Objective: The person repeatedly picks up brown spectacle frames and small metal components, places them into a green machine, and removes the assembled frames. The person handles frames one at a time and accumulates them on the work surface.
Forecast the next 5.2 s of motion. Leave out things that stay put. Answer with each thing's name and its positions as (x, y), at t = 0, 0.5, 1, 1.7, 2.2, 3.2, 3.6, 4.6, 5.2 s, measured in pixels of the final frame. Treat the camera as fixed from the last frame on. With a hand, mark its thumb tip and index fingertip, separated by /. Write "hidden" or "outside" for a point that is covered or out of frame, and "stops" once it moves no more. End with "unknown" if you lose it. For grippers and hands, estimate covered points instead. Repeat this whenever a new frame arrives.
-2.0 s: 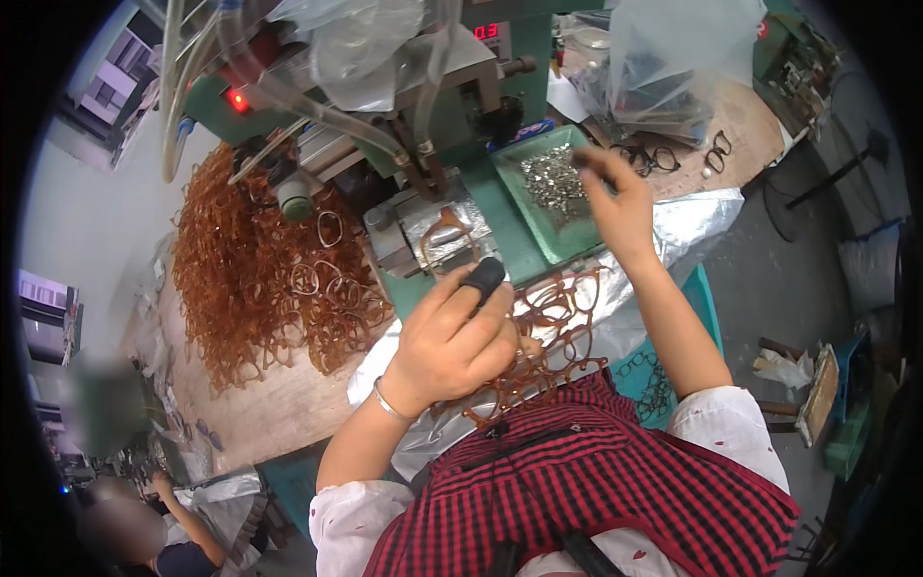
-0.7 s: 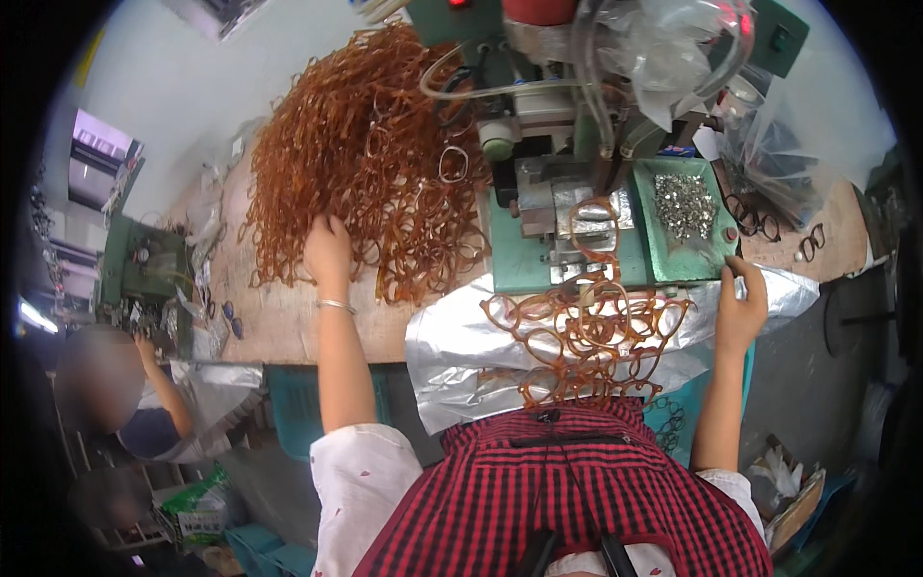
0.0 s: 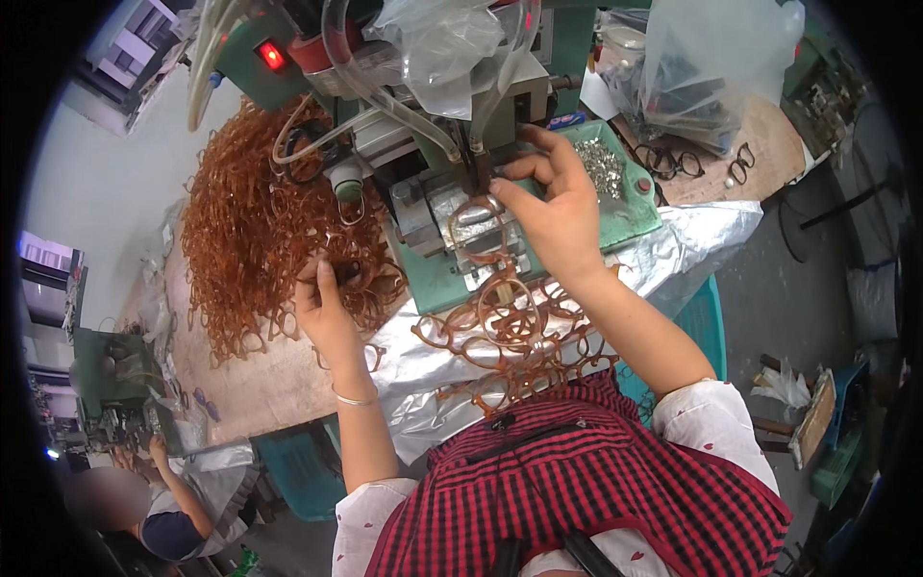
brown spectacle frame: (340, 306) (432, 269) (484, 261) (500, 260) (500, 260) (500, 260) hidden hidden hidden
brown spectacle frame: hidden hidden hidden hidden (257, 211) (286, 175) (489, 290) (499, 251) (497, 262)
left hand: (316, 268)/(323, 260) (443, 285)/(445, 265) (498, 293)/(512, 275) (324, 316)/(318, 303) (285, 210)/(278, 201) (309, 182)/(290, 158) (486, 297)/(482, 277) (513, 295)/(524, 272) (306, 285)/(307, 285)
right hand: (497, 189)/(516, 138) (521, 209)/(508, 154) (613, 207)/(614, 195) (612, 215)/(615, 207) (637, 220)/(638, 209) (486, 183)/(499, 147) (500, 213)/(493, 155) (601, 206)/(606, 182) (601, 170)/(600, 159)

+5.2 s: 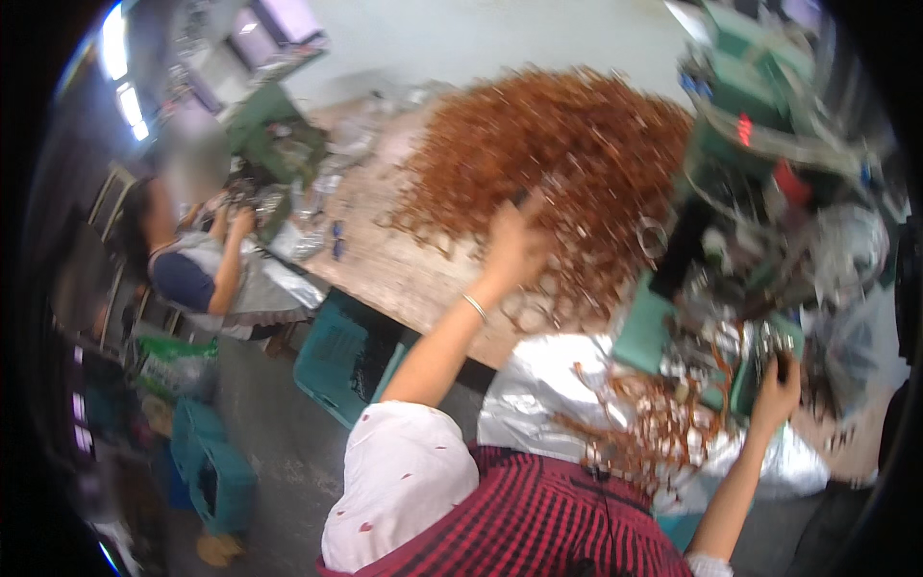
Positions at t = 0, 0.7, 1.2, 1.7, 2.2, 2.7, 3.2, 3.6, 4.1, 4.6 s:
brown spectacle frame: hidden (594, 242) (633, 251) (727, 363) (722, 365) (721, 368) (721, 368) (721, 368) (721, 368) hidden
brown spectacle frame: hidden hidden hidden hidden hidden hidden hidden (553, 241) (672, 246) (705, 361)
left hand: (541, 248)/(541, 248) (598, 226)/(592, 229) (613, 249)/(623, 237) (696, 384)/(718, 380) (695, 385)/(717, 382) (513, 238)/(517, 219) (514, 247)/(521, 248) (560, 240)/(547, 239) (700, 254)/(709, 229) (685, 387)/(719, 388)
right hand: (777, 362)/(781, 354) (763, 368)/(775, 352) (738, 324)/(762, 300) (747, 380)/(758, 361) (758, 398)/(766, 391) (767, 395)/(772, 389) (777, 443)/(783, 437) (751, 326)/(769, 305) (740, 319)/(759, 293) (760, 401)/(762, 376)

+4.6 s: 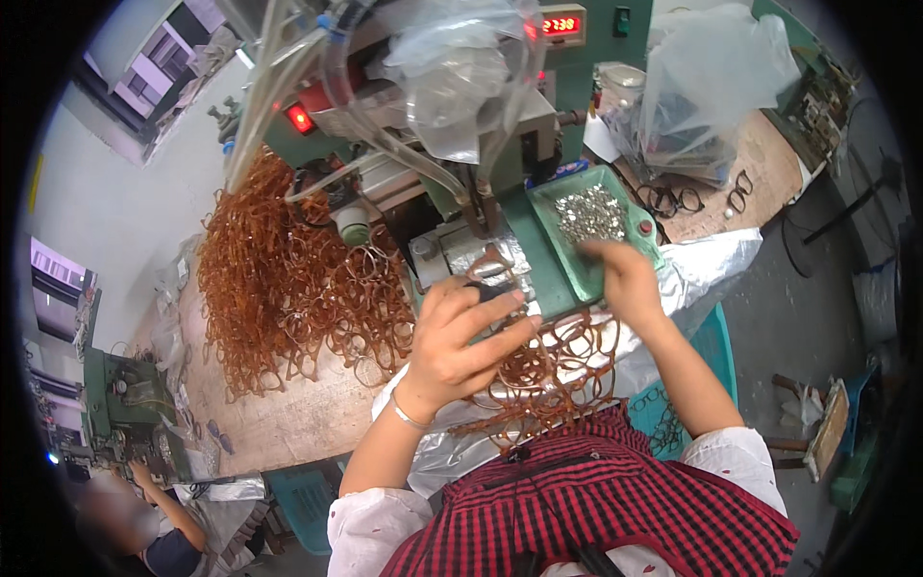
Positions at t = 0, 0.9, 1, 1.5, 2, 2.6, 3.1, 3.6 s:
brown spectacle frame: (503, 303) (526, 293) (526, 293) (526, 293) (526, 293) hidden hidden hidden
brown spectacle frame: hidden hidden hidden hidden (345, 294) (489, 316) (513, 314) (512, 304)
left hand: (501, 345)/(531, 319) (313, 301)/(303, 283) (341, 300)/(335, 287) (300, 325)/(304, 329) (353, 288)/(355, 277) (516, 325)/(517, 312) (513, 344)/(530, 316) (390, 344)/(380, 325)
right hand: (613, 261)/(592, 242) (592, 206)/(590, 196) (579, 208)/(577, 197) (662, 269)/(662, 257) (534, 212)/(545, 169) (581, 251)/(591, 208) (611, 213)/(616, 203) (618, 225)/(618, 213)

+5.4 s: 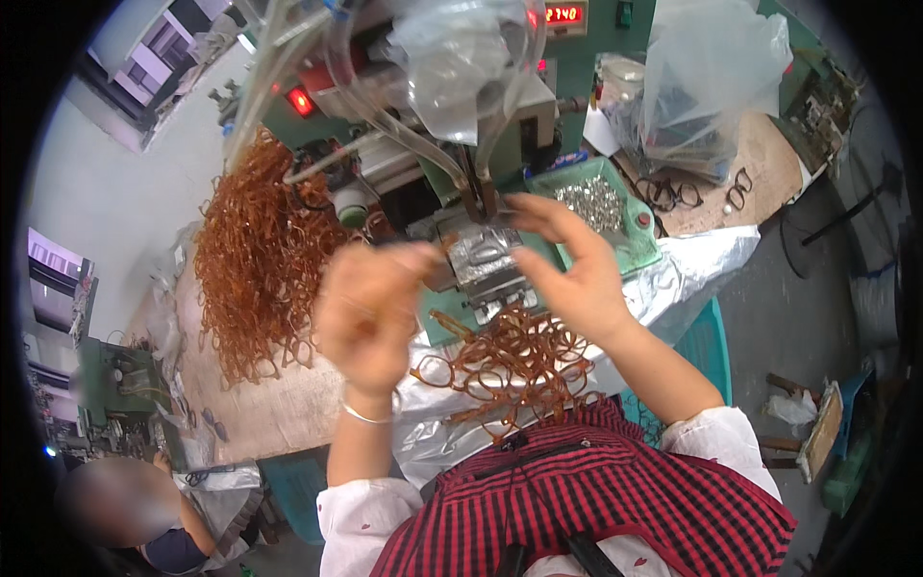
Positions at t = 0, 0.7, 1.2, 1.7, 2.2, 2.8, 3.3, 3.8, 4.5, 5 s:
brown spectacle frame: (397, 281) (512, 292) (503, 293) (503, 293) (503, 293) hidden hidden hidden hidden hidden
brown spectacle frame: hidden hidden hidden hidden (366, 311) (327, 268) (499, 294) stops
brown spectacle frame: hidden hidden hidden hidden hidden hidden hidden hidden (276, 274) (316, 288)
left hand: (412, 290)/(407, 275) (504, 339)/(522, 312) (312, 326)/(299, 323) (279, 325)/(277, 307) (351, 298)/(364, 290) (356, 246)/(366, 238) (513, 279)/(532, 292) (494, 344)/(512, 343) (270, 289)/(277, 299) (316, 295)/(321, 294)
right hand: (525, 242)/(526, 195) (597, 251)/(604, 244) (596, 230)/(593, 221) (657, 260)/(658, 251) (506, 229)/(515, 190) (506, 264)/(506, 200) (620, 208)/(613, 196) (600, 236)/(602, 232) (630, 238)/(633, 227) (509, 223)/(516, 188)

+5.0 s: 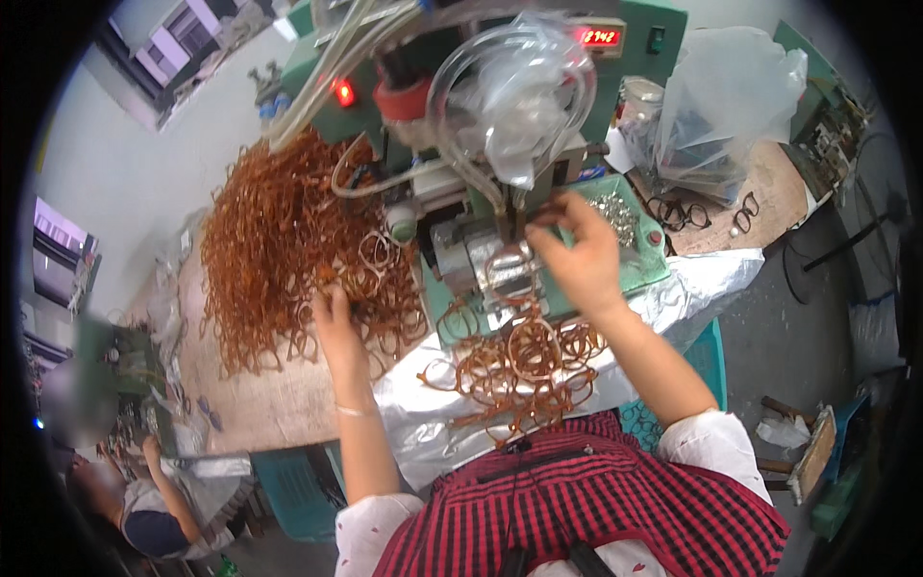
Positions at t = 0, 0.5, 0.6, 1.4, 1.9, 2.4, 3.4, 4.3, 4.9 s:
brown spectacle frame: (332, 281) (372, 222) (389, 272) (516, 307) (530, 296) (530, 296) hidden hidden hidden
brown spectacle frame: hidden hidden hidden hidden hidden hidden (420, 280) (519, 308) (519, 308)
left hand: (331, 288)/(337, 287) (375, 245)/(374, 223) (411, 279)/(411, 259) (506, 343)/(538, 324) (266, 363)/(255, 332) (322, 314)/(317, 311) (436, 283)/(437, 256) (507, 345)/(471, 303) (356, 284)/(338, 285)
right hand: (534, 233)/(543, 200) (516, 247)/(530, 197) (538, 264)/(544, 213) (608, 264)/(612, 258) (604, 246)/(602, 233) (654, 264)/(653, 252) (551, 258)/(554, 206) (609, 264)/(613, 258) (608, 238)/(608, 229)

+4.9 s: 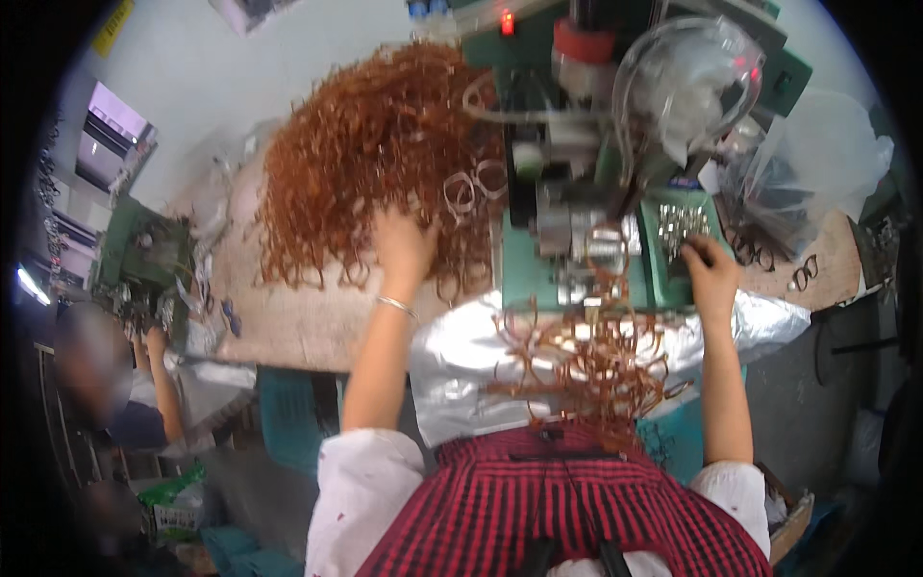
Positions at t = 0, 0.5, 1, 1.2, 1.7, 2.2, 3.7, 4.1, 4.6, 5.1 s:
brown spectacle frame: hidden (401, 189) (508, 207) (562, 170) (625, 281) (624, 284) (624, 284) hidden hidden hidden
brown spectacle frame: hidden hidden hidden hidden hidden hidden (471, 186) (545, 132) (615, 278) (616, 281)
left hand: (434, 218)/(414, 215) (401, 188)/(406, 190) (501, 208)/(507, 181) (558, 203)/(559, 180) (603, 309)/(626, 296) (516, 289)/(510, 259) (460, 191)/(469, 172) (544, 145)/(545, 123) (600, 313)/(633, 299) (592, 334)/(616, 313)
right hand: (690, 253)/(692, 244) (671, 236)/(679, 213) (629, 221)/(651, 181) (629, 230)/(651, 180) (714, 255)/(724, 237) (694, 280)/(701, 278) (633, 222)/(650, 184) (629, 218)/(643, 181) (717, 238)/(731, 208) (690, 275)/(696, 271)

